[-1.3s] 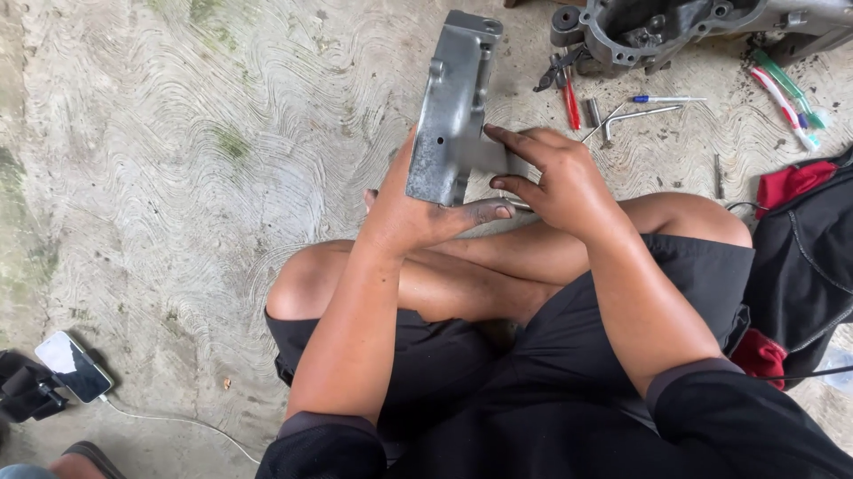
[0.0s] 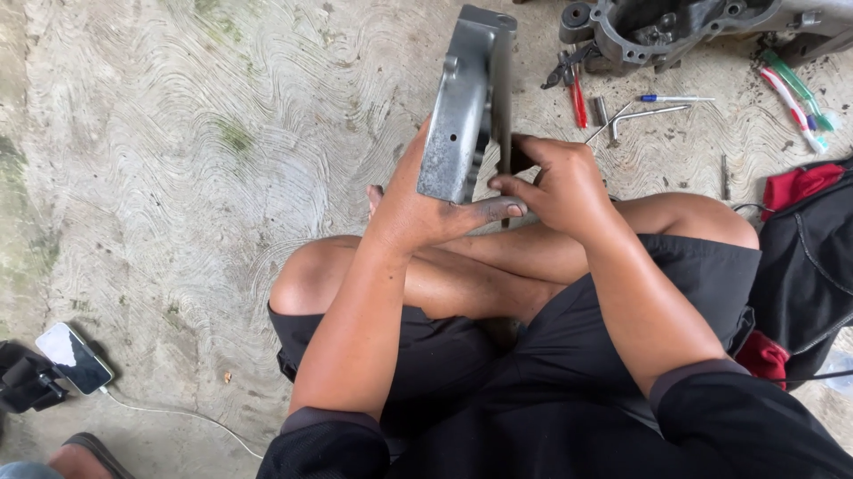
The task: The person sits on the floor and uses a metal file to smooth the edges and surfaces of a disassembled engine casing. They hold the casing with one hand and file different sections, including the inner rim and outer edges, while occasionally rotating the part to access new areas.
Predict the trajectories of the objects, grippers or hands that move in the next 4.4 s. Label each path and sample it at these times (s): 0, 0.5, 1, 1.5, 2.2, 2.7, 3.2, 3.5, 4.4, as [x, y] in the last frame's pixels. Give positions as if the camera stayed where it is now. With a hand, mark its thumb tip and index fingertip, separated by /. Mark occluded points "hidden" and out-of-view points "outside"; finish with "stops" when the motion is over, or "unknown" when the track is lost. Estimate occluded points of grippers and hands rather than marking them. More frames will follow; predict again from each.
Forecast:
flat metal file: [503, 122] [495, 152] [500, 141] [511, 109] [497, 153] [500, 153] [509, 113] [500, 158] [514, 111]
left hand: [518, 211]/[481, 128] [517, 212]/[484, 133] [523, 210]/[488, 137] [518, 220]/[478, 105] [525, 204]/[490, 132] [519, 209]/[485, 125] stops
right hand: [489, 188]/[503, 148] [495, 174]/[502, 127] [496, 177]/[506, 134] [501, 156]/[520, 115] [495, 180]/[510, 143] [499, 178]/[508, 141] [495, 175]/[510, 151] [493, 182]/[507, 148] [497, 163]/[512, 143]

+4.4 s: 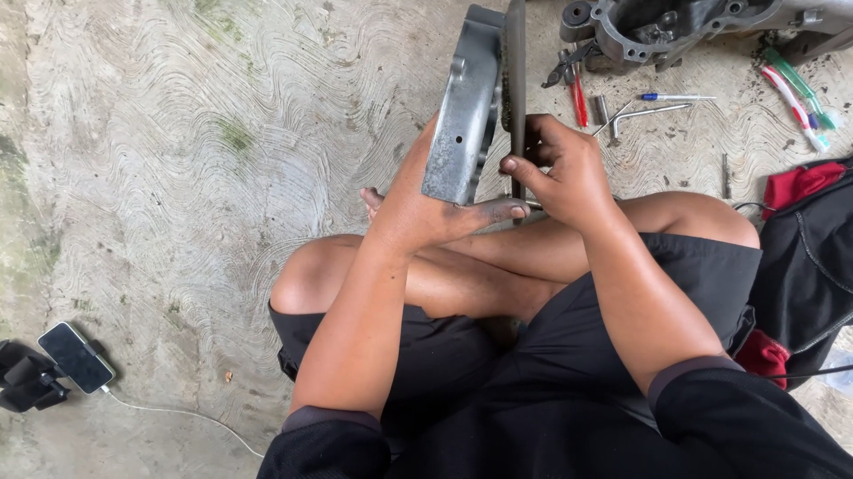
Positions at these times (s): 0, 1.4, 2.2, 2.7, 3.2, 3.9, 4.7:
flat metal file: [516, 109] [525, 122] [518, 115] [508, 134] [510, 133] [502, 159] [500, 148]
right hand: [499, 161]/[514, 141] [498, 171]/[519, 151] [493, 171]/[524, 146] [488, 177]/[512, 144] stops

